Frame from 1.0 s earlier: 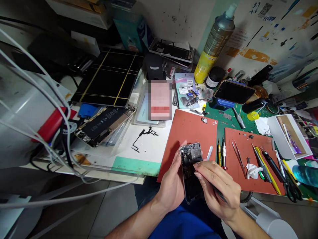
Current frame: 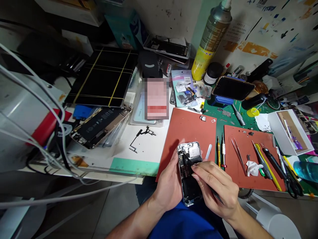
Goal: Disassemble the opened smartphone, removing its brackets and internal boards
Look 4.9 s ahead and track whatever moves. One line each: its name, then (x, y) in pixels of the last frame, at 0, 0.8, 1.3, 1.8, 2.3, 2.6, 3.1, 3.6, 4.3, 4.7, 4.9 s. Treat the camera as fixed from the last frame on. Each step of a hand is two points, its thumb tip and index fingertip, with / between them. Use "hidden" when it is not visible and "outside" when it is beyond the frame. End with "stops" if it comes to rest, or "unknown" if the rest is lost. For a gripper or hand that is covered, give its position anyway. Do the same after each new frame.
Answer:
black tweezers: (213, 191) (213, 183) (210, 176) (214, 180) (236, 198) (235, 202) (228, 199) (227, 209) (224, 198) (221, 183) (217, 177)
left hand: (177, 151)/(183, 140) (177, 151)/(183, 141) (178, 151)/(184, 141) (178, 152)/(183, 141) (180, 156)/(184, 142) (190, 163)/(183, 141) (195, 175)/(185, 142) (200, 187)/(185, 142) (201, 186)/(183, 142) (199, 186)/(181, 143) (198, 186)/(182, 142)
right hand: (198, 177)/(191, 171) (198, 172)/(192, 168) (197, 169)/(192, 164) (202, 174)/(196, 170) (224, 195)/(223, 191) (221, 196)/(217, 192) (214, 195)/(209, 191) (213, 201)/(209, 198) (211, 193)/(206, 189) (217, 182)/(210, 179) (218, 175)/(210, 175)

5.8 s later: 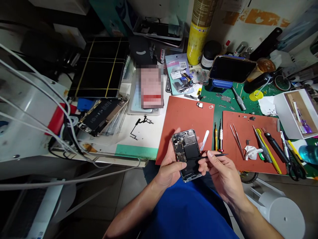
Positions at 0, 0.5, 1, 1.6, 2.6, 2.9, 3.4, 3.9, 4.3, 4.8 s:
opened smartphone: (187, 155) (188, 155) (190, 157) (191, 158) (190, 159) (191, 161) (190, 158) (190, 156) stops
black tweezers: (210, 157) (204, 163) (201, 166) (198, 166) (202, 161) (204, 161) (234, 172) (226, 180) (218, 182) (212, 155)
phone logic board: (180, 152) (182, 152) (186, 153) (187, 154) (184, 155) (186, 159) (182, 155) stops
left hand: (188, 163)/(178, 130) (175, 147)/(178, 129) (178, 148)/(182, 129) (180, 151)/(185, 131) (173, 147)/(179, 130) (174, 150)/(179, 131) (175, 146)/(176, 129) (188, 159)/(176, 129) (186, 160)/(175, 129) (180, 147)/(175, 129)
right hand: (209, 154)/(202, 157) (200, 163)/(194, 161) (194, 161)/(189, 161) (195, 163)/(190, 161) (191, 158)/(194, 162) (193, 157)/(194, 162) (229, 165)/(214, 170) (213, 177)/(207, 174) (207, 177)/(200, 176) (215, 150)/(208, 155)

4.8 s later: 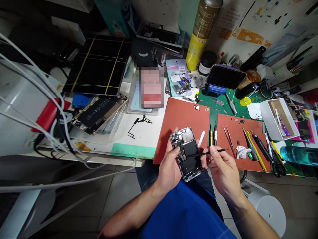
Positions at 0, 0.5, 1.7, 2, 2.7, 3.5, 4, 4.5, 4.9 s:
black tweezers: (209, 153) (206, 151) (209, 153) (210, 152) (210, 153) (214, 157) (213, 161) (211, 191) (204, 190)
left hand: (179, 145)/(174, 129) (186, 155)/(173, 129) (187, 153)/(173, 129) (188, 153)/(175, 129) (192, 159)/(174, 130) (193, 162)/(174, 130) (187, 165)/(176, 130) (169, 147)/(169, 128) (171, 148)/(168, 128)
right hand: (211, 148)/(204, 153) (210, 147)/(203, 153) (212, 148)/(204, 154) (213, 147)/(204, 154) (213, 148)/(205, 154) (200, 157)/(199, 157) (190, 158)/(191, 156) (194, 179)/(188, 172) (191, 179)/(185, 170)

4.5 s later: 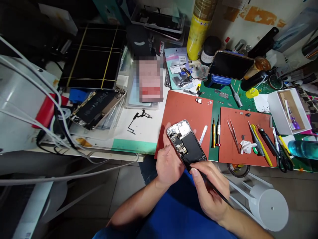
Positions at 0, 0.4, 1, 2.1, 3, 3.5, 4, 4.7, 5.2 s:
black tweezers: (213, 187) (206, 186) (206, 175) (207, 181) (210, 168) (214, 146) (215, 147) (218, 157) (206, 159)
left hand: (169, 142)/(169, 123) (171, 143)/(168, 122) (171, 141)/(168, 122) (172, 141)/(168, 122) (188, 151)/(171, 123) (188, 154)/(174, 123) (189, 150)/(177, 124) (188, 142)/(180, 128) (188, 142)/(181, 129)
right hand: (196, 174)/(189, 168) (192, 174)/(186, 166) (193, 169)/(187, 163) (195, 171)/(190, 163) (197, 160)/(192, 157) (201, 147)/(199, 151) (202, 148)/(199, 151) (201, 155)/(198, 157) (200, 155)/(193, 156)

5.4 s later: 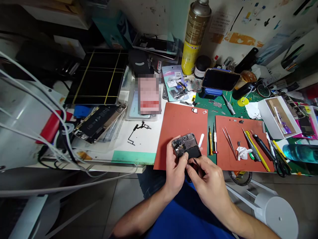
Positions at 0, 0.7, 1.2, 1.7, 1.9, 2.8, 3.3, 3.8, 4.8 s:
opened smartphone: (188, 155) (188, 157) (188, 157) (188, 157) (188, 157) (179, 166) (183, 164) (184, 170) (169, 186)
black tweezers: (198, 169) (205, 163) (205, 162) (206, 160) (210, 161) (224, 157) (217, 176) (202, 149) (182, 112)
phone logic board: (180, 151) (183, 158) (184, 159) (185, 159) (187, 161) (199, 160) (187, 158) (191, 165) (168, 114)
left hand: (187, 152)/(180, 139) (175, 148)/(180, 136) (173, 149)/(180, 136) (172, 149)/(179, 137) (172, 148)/(178, 136) (170, 149)/(172, 137) (186, 156)/(190, 155) (181, 158)/(186, 156) (149, 170)/(145, 152)
right hand: (188, 164)/(186, 167) (189, 162)/(189, 165) (190, 162)/(191, 166) (190, 163)/(192, 168) (192, 166)/(195, 170) (206, 163)/(206, 168) (198, 168)/(196, 168) (207, 184)/(196, 178) (166, 115)/(174, 121)

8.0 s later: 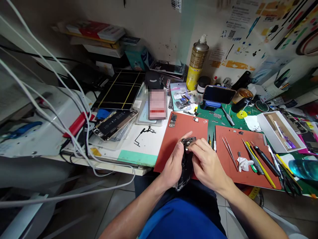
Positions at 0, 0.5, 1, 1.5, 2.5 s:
opened smartphone: (185, 163) (185, 163) (179, 158) (183, 144) (188, 149)
left hand: (181, 142)/(190, 133) (179, 140)/(189, 133) (168, 132)/(179, 125) (188, 155)/(174, 134) (180, 158)/(180, 139)
right hand: (196, 154)/(186, 155) (195, 154)/(183, 154) (192, 165)/(185, 170) (188, 161)/(182, 171) (213, 163)/(208, 158)

